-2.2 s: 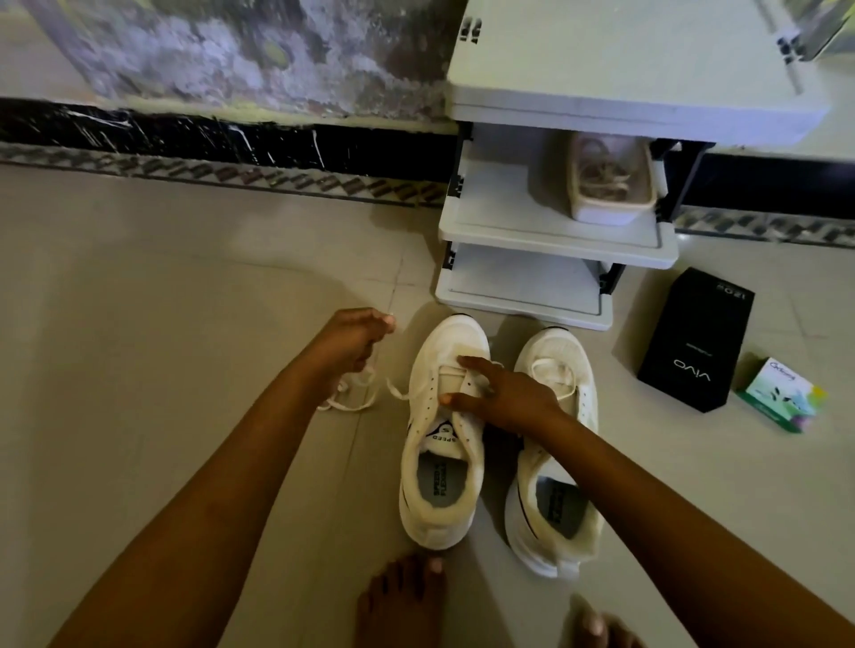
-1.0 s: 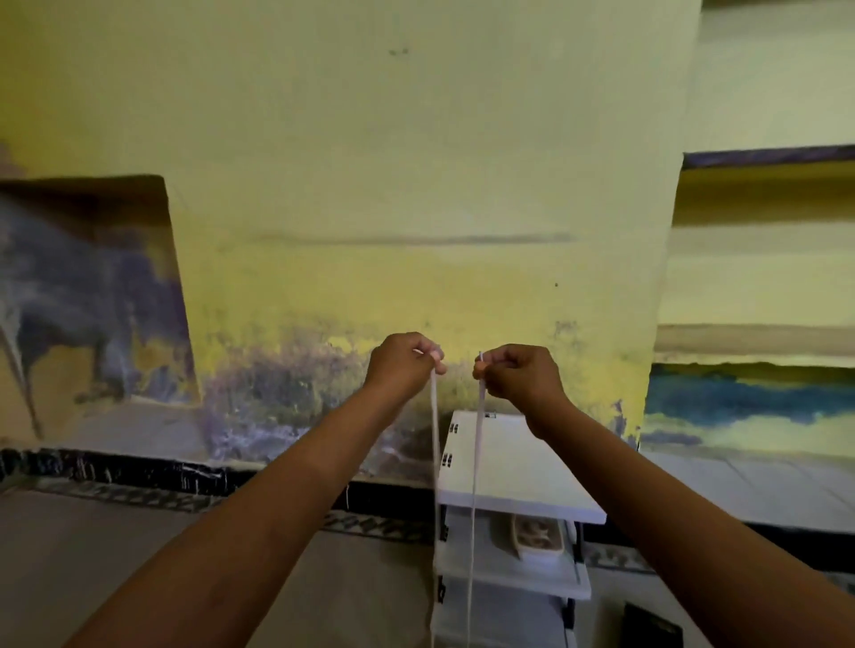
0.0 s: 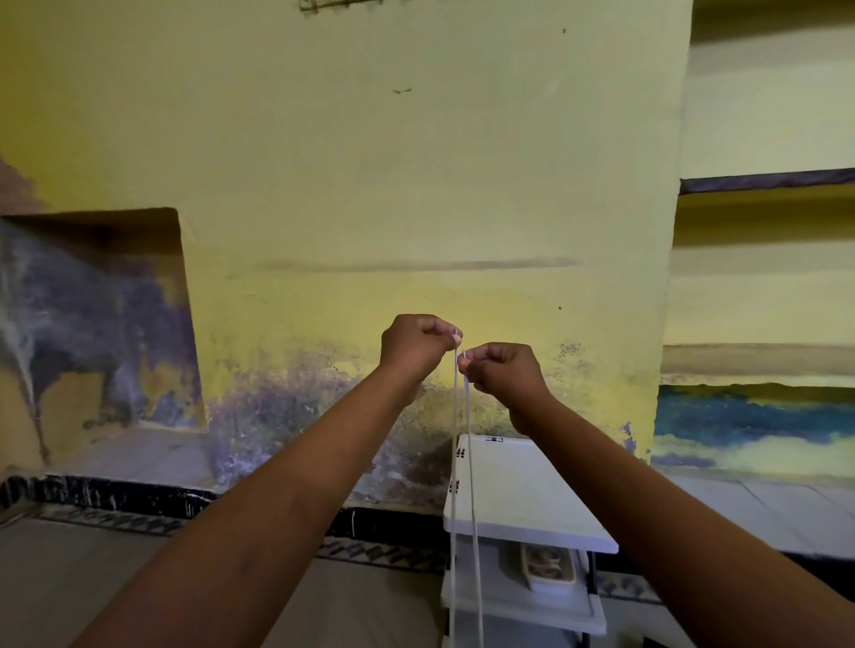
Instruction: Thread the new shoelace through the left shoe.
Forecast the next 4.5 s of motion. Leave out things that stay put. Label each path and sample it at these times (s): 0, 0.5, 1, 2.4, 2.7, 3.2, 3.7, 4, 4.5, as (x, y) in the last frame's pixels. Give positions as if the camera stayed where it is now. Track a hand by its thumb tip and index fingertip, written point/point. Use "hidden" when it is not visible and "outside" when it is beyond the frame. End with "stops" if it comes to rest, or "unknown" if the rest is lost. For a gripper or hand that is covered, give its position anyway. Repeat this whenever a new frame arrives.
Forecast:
white shoelace: (465, 501) (459, 553) outside outside outside outside outside outside (468, 498)
left hand: (457, 339)/(461, 337) (429, 369)/(438, 371) (442, 645)/(447, 647) outside outside outside (435, 597)/(444, 595) (445, 467)/(447, 469) (460, 347)/(461, 348)
right hand: (459, 361)/(459, 364) (474, 395)/(472, 399) outside outside outside outside (501, 576)/(494, 584) (491, 465)/(484, 471) (472, 350)/(470, 358)

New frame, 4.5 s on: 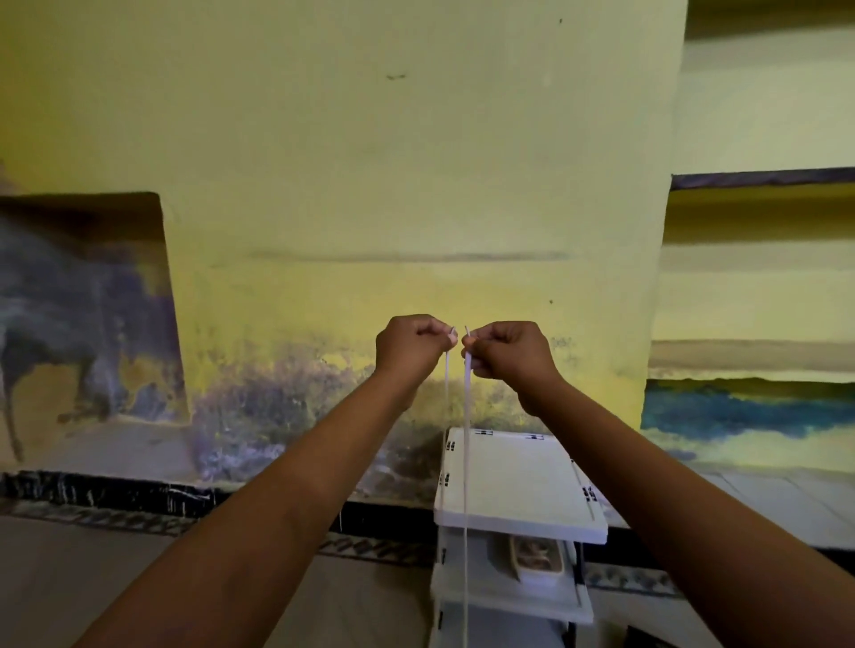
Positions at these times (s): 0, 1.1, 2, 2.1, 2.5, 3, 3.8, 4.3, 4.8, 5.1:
white shoelace: (462, 488) (447, 523) outside outside outside outside outside outside outside outside
left hand: (455, 336)/(456, 337) (430, 367)/(435, 372) outside outside outside outside outside outside outside outside
right hand: (468, 339)/(465, 347) (459, 372)/(456, 379) outside outside outside outside outside outside outside outside

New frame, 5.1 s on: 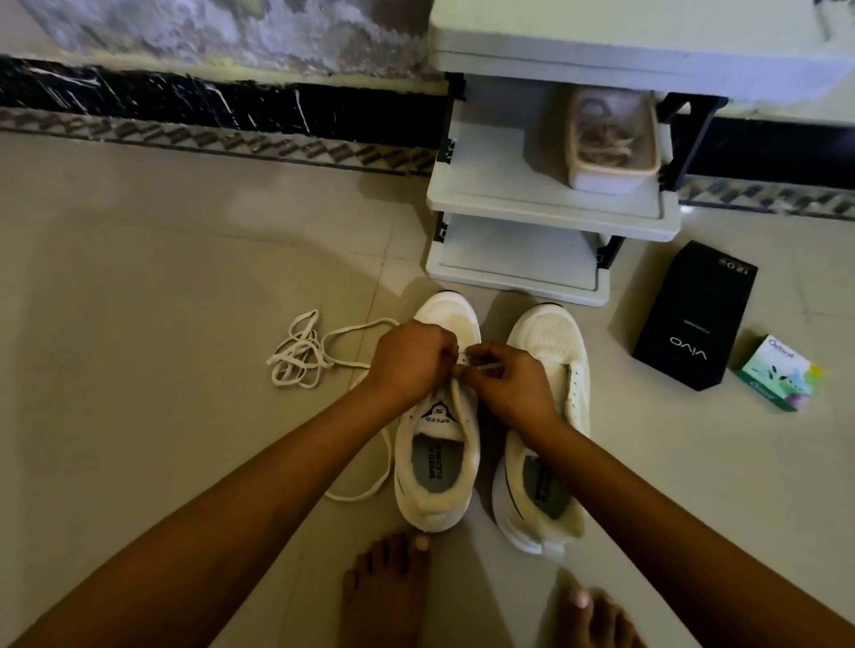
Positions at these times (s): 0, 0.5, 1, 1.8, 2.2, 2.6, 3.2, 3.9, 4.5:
white shoelace: (367, 365) (444, 343) (448, 358) (453, 356) (473, 340) (454, 357) (456, 358) (483, 333) (451, 347)
left hand: (453, 349)/(456, 350) (446, 359)/(458, 340) (445, 376)/(446, 333) (445, 377)/(445, 331) (447, 377)/(446, 332) (450, 375)/(448, 333) (437, 364)/(424, 345) (395, 332)/(401, 347) (426, 322)/(431, 317)
right hand: (459, 362)/(465, 344) (463, 354)/(464, 356) (486, 300)/(479, 313) (467, 350)/(471, 344) (511, 247)/(498, 268) (465, 357)/(476, 352) (512, 311)/(514, 327) (484, 260)/(492, 298) (438, 325)/(444, 341)

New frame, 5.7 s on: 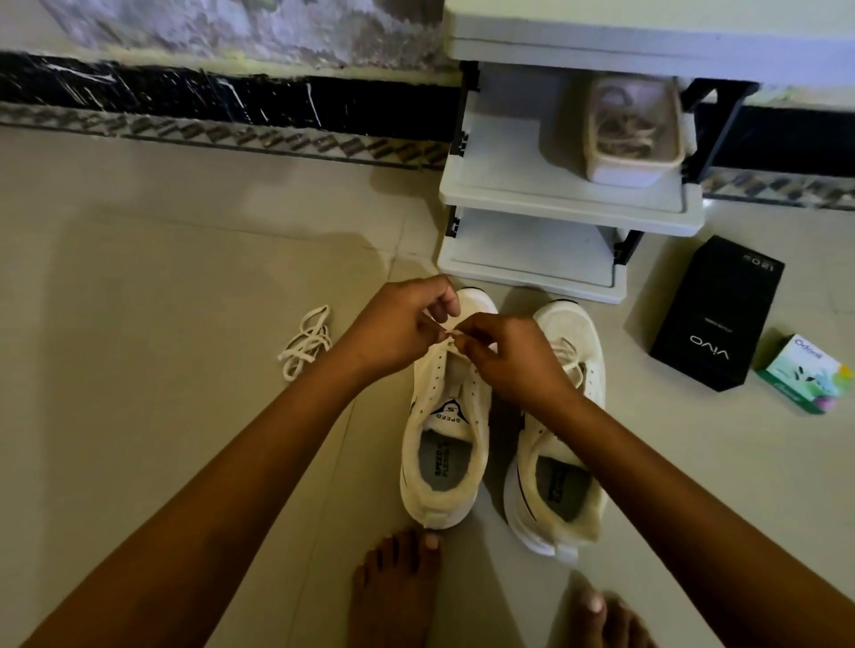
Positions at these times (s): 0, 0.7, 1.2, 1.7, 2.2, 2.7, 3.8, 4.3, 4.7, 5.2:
white shoelace: (461, 337) (524, 347) (522, 350) (520, 348) (450, 347) (442, 342) (452, 351) (453, 351) (426, 319) (451, 346)
left hand: (443, 332)/(457, 316) (418, 359)/(437, 356) (415, 361)/(441, 356) (434, 349)/(441, 350) (408, 270)/(420, 278) (399, 275)/(410, 282) (443, 349)/(436, 353) (456, 354)/(444, 352) (411, 271)/(418, 270) (439, 328)/(439, 337)
right hand: (456, 334)/(450, 322) (454, 351)/(454, 355) (444, 352)/(451, 360) (446, 352)/(448, 358) (447, 366)/(466, 319) (449, 371)/(466, 318) stops

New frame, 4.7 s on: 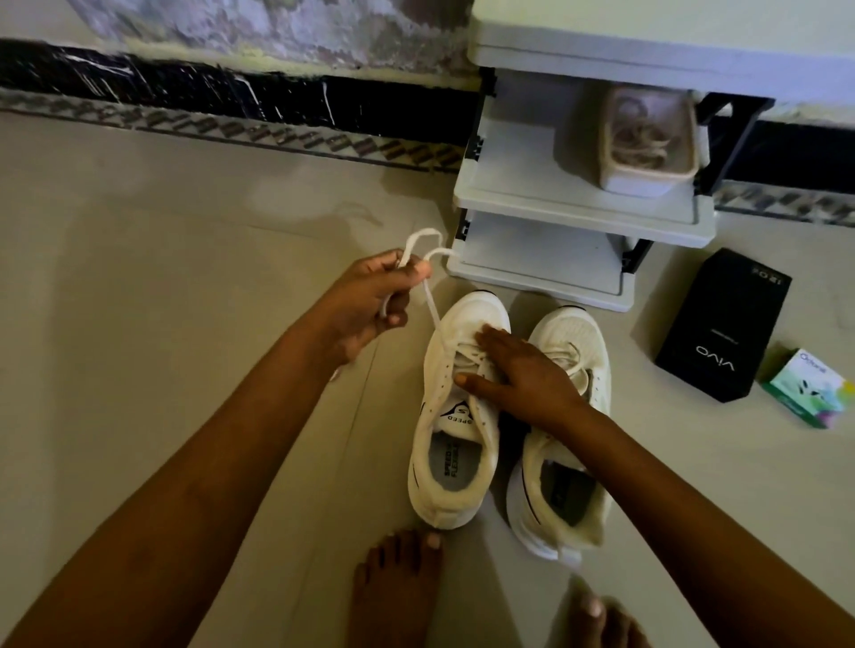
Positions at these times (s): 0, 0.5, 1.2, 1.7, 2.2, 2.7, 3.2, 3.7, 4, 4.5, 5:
white shoelace: (438, 321) (460, 347) (440, 344) (494, 361) (488, 367) (481, 362) (481, 364) (499, 367) (487, 363) (481, 369) (508, 363)
left hand: (425, 273)/(433, 272) (449, 330)/(449, 338) (394, 312)/(408, 309) (459, 371)/(464, 365) (467, 373)/(470, 367) (466, 378)/(464, 336) stops
right hand: (459, 374)/(474, 322) (458, 375)/(474, 323) (444, 373)/(474, 326) (478, 374)/(477, 379) (484, 377)/(475, 375) (484, 365)/(484, 369) (493, 356)/(493, 363) (530, 292)/(513, 315) (485, 368)/(488, 371) (489, 328)/(490, 333) (522, 314)/(506, 334)

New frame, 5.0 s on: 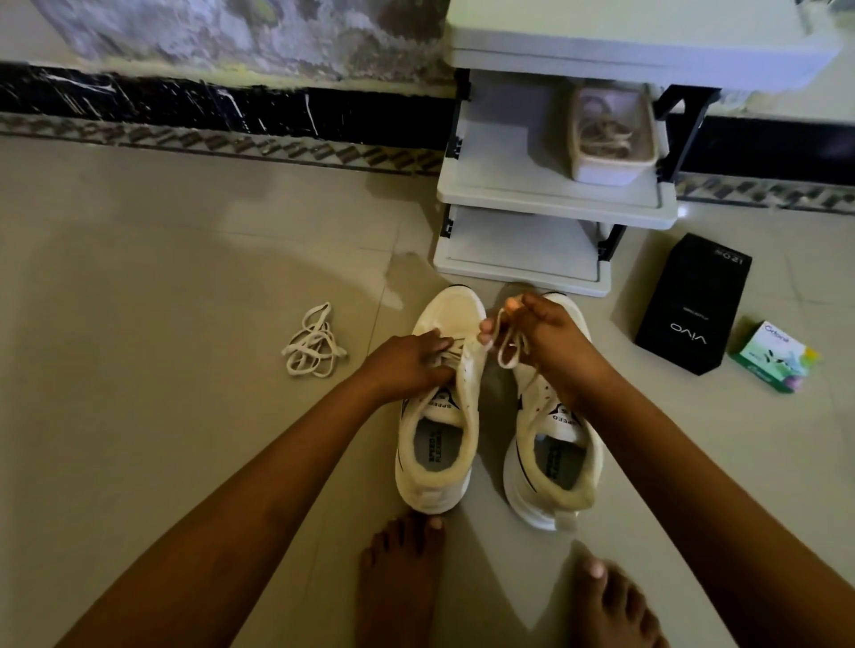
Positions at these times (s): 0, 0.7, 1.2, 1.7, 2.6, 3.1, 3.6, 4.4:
white shoelace: (497, 341) (473, 355) (478, 353) (491, 316) (461, 348) (466, 344) (465, 340) (444, 346)
left hand: (456, 368)/(452, 330) (439, 340)/(439, 323) (433, 332)/(436, 327) (495, 319)/(508, 311) (426, 332)/(433, 321) (449, 392)/(445, 346) (412, 372)/(434, 358) (412, 324)/(416, 331)
right hand: (507, 295)/(493, 313) (477, 324)/(476, 333) (479, 309)/(477, 327) (499, 209)/(474, 220) (479, 332)/(482, 299) (456, 353)/(453, 353) (445, 354)/(442, 358) (439, 358)/(459, 322)

